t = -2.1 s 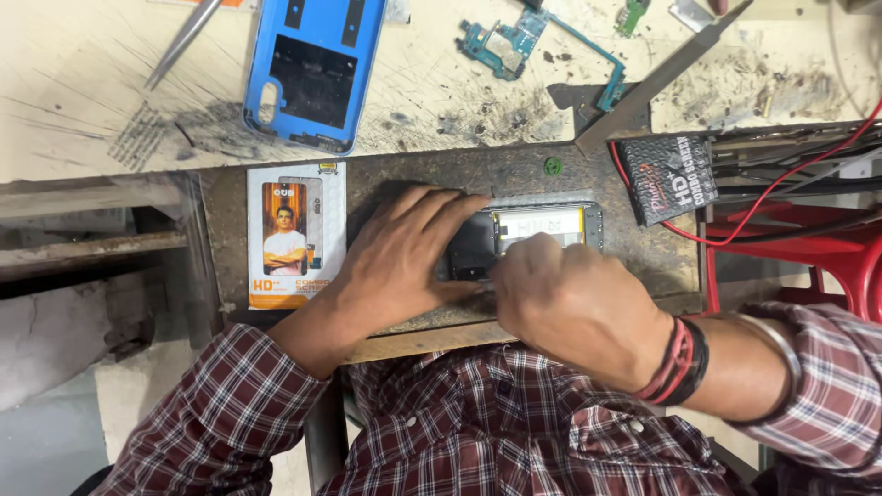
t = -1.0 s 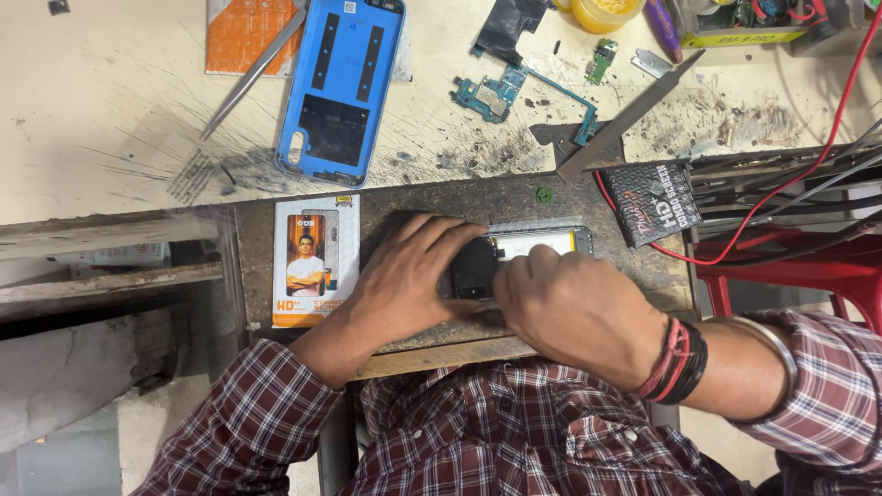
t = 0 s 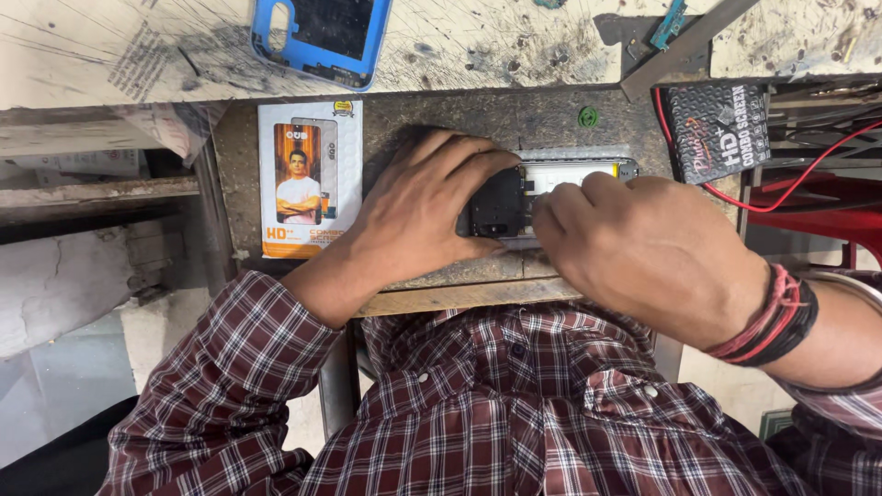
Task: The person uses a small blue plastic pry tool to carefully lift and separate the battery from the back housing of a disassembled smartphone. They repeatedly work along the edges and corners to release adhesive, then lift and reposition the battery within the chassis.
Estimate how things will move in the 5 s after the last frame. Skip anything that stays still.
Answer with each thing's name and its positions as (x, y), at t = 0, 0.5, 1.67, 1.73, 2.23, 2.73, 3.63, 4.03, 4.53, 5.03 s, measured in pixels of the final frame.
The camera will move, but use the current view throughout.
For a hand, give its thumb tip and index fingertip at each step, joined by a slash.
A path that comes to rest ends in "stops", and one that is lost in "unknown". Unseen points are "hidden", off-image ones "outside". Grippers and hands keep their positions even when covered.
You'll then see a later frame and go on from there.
small blue-handled screwdriver (pry tool): hidden (548, 210) (612, 192) (614, 195) (630, 210) (555, 194) hidden hidden hidden hidden
left hand: (498, 254)/(508, 157) (508, 253)/(511, 194) (308, 54)/outside (239, 116)/(196, 42) (5, 392)/outside unknown
right hand: (574, 228)/(585, 221) (603, 225)/(566, 201) (617, 195)/(628, 189) (621, 198)/(633, 192) (641, 223)/(652, 214) (597, 208)/(574, 189) (554, 213)/(563, 207) (563, 187)/(586, 186) (557, 195)/(581, 193) (567, 196)/(581, 194)

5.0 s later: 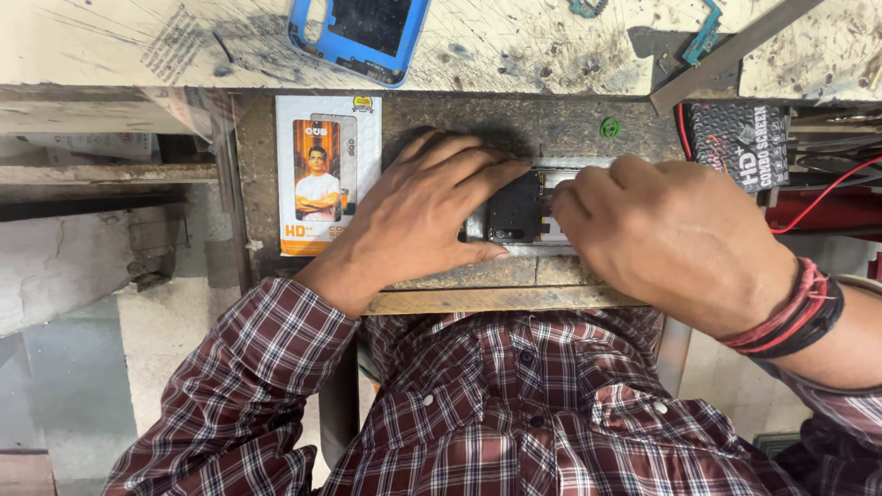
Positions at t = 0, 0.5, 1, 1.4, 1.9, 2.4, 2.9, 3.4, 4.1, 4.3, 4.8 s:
small blue-handled screwdriver (pry tool): hidden (553, 201) (584, 179) hidden hidden hidden hidden hidden (546, 178) (554, 186) (618, 192)
left hand: (501, 261)/(521, 160) (508, 238)/(511, 190) (503, 218)/(499, 204) (504, 219)/(500, 204) (500, 220)/(497, 207) (500, 219)/(496, 209) (501, 219)/(497, 209) (504, 205)/(499, 194) (490, 175)/(482, 165) (481, 170)/(471, 167) outside
right hand: (591, 215)/(606, 214) (603, 214)/(575, 193) (611, 188)/(601, 175) (606, 197)/(592, 184) (575, 201)/(585, 192) (580, 191)/(585, 181) (591, 188)/(590, 182) (605, 198)/(584, 179) (560, 191)/(561, 168) (571, 200)/(575, 176) (625, 198)/(639, 187)

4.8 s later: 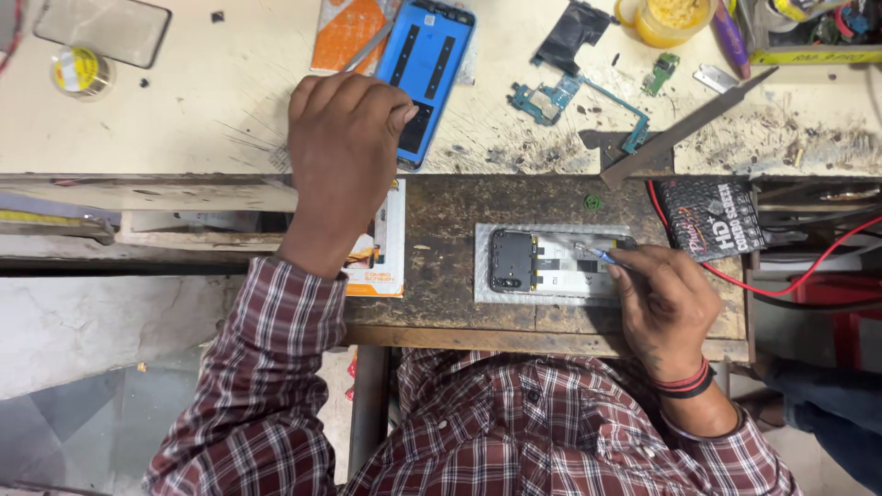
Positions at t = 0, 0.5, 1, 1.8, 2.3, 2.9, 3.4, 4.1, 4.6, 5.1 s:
small blue-handled screwdriver (pry tool): (608, 258) (609, 257) (569, 274) hidden hidden hidden hidden (568, 277) hidden hidden
left hand: (416, 108)/(403, 111) (427, 161)/(427, 145) (505, 320)/(520, 230) (506, 317)/(527, 230) (494, 309)/(514, 236) (503, 304)/(524, 233) (516, 319)/(532, 238) (514, 273)/(518, 265) (505, 257)/(509, 247) (498, 262)/(506, 248)
right hand: (616, 263)/(624, 253) (614, 263)/(623, 253) (597, 289)/(582, 268) (606, 332)/(570, 298) (546, 338)/(554, 324) (552, 330)/(562, 320) (584, 327)/(568, 309) (585, 290)/(574, 271) (578, 296)/(553, 271) (544, 294)/(556, 287)

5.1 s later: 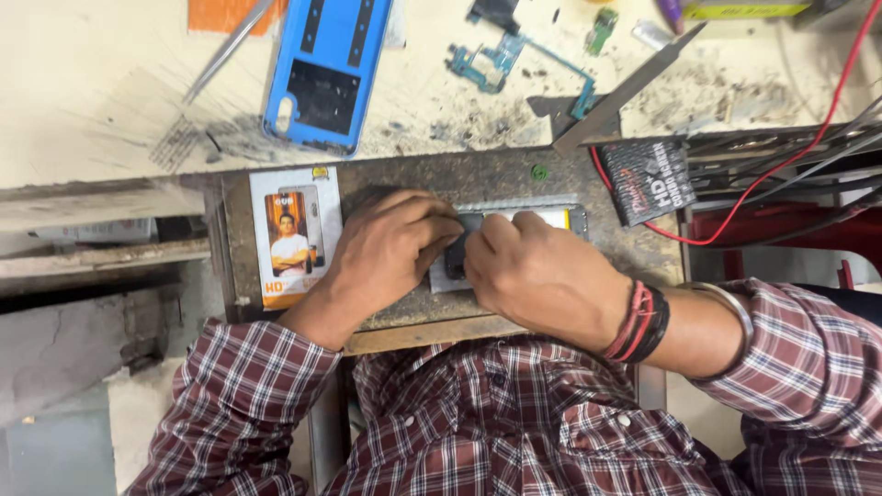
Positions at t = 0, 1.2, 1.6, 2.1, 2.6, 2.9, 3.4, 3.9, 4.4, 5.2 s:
small blue-handled screwdriver (pry tool): hidden hidden hidden hidden hidden hidden hidden hidden (498, 235) (522, 226)
left hand: (446, 246)/(454, 229) (443, 243)/(452, 228) (442, 242)/(451, 227) (443, 242)/(450, 226) (444, 241)/(452, 226) (445, 240)/(452, 224) (445, 239)/(452, 224) (450, 235)/(458, 223) (464, 233)/(466, 219) (435, 204)/(433, 191)
right hand: (500, 274)/(512, 265) (488, 276)/(499, 264) (486, 277)/(498, 266) (488, 273)/(498, 261) (488, 273)/(496, 262) (491, 271)/(504, 260) (494, 270)/(502, 258) (506, 267)/(508, 257) (539, 246)/(512, 231) (542, 237)/(539, 221)

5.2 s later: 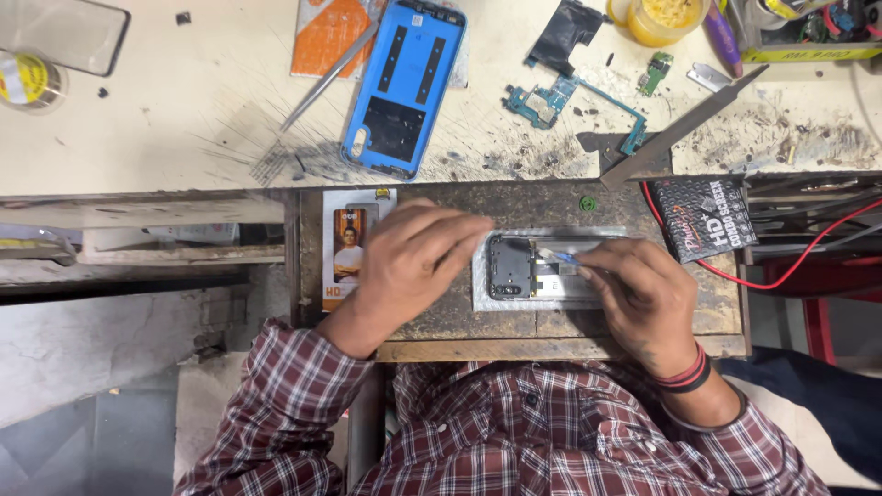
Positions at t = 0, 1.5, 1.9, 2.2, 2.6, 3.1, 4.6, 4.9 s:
small blue-handled screwdriver (pry tool): (568, 258) (534, 253) hidden hidden hidden hidden hidden hidden
left hand: (484, 231)/(482, 219) (500, 312)/(512, 224) (497, 309)/(506, 225) (496, 304)/(494, 231) (492, 305)/(489, 233) stops
right hand: (588, 270)/(585, 254) (565, 264)/(542, 245) (530, 286)/(527, 273) (513, 280)/(527, 272) (513, 271)/(522, 259) (511, 271)/(520, 261) (508, 270)/(517, 257) (510, 276)/(519, 266)

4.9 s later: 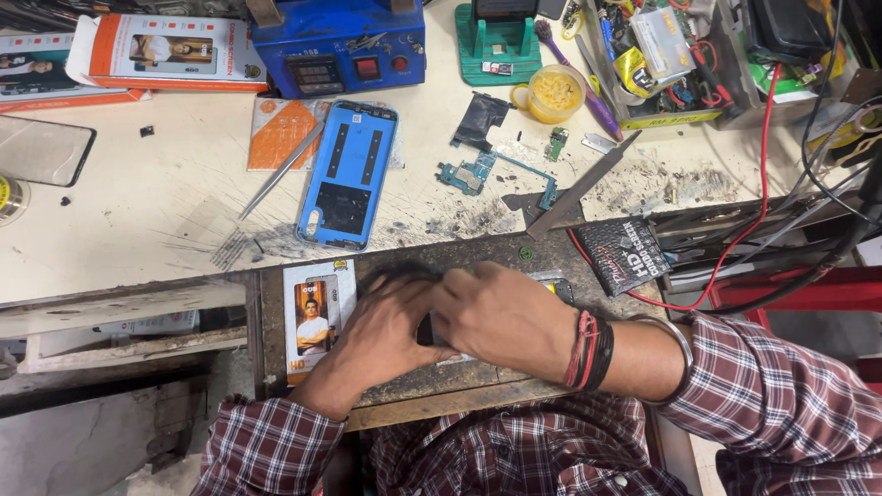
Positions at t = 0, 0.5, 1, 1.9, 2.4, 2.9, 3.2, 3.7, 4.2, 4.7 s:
left hand: (454, 361)/(440, 288) (455, 362)/(444, 290) (460, 365)/(461, 277) (451, 320)/(456, 316) (449, 337)/(455, 325) (446, 336)/(446, 324) stops
right hand: (466, 328)/(474, 318) (469, 323)/(473, 313) (498, 320)/(477, 305) (505, 294)/(498, 282) (483, 313)/(481, 305) (469, 311)/(480, 302) (468, 306)/(480, 297) (464, 306)/(471, 295) (466, 310)/(473, 297) (477, 304)/(481, 296)

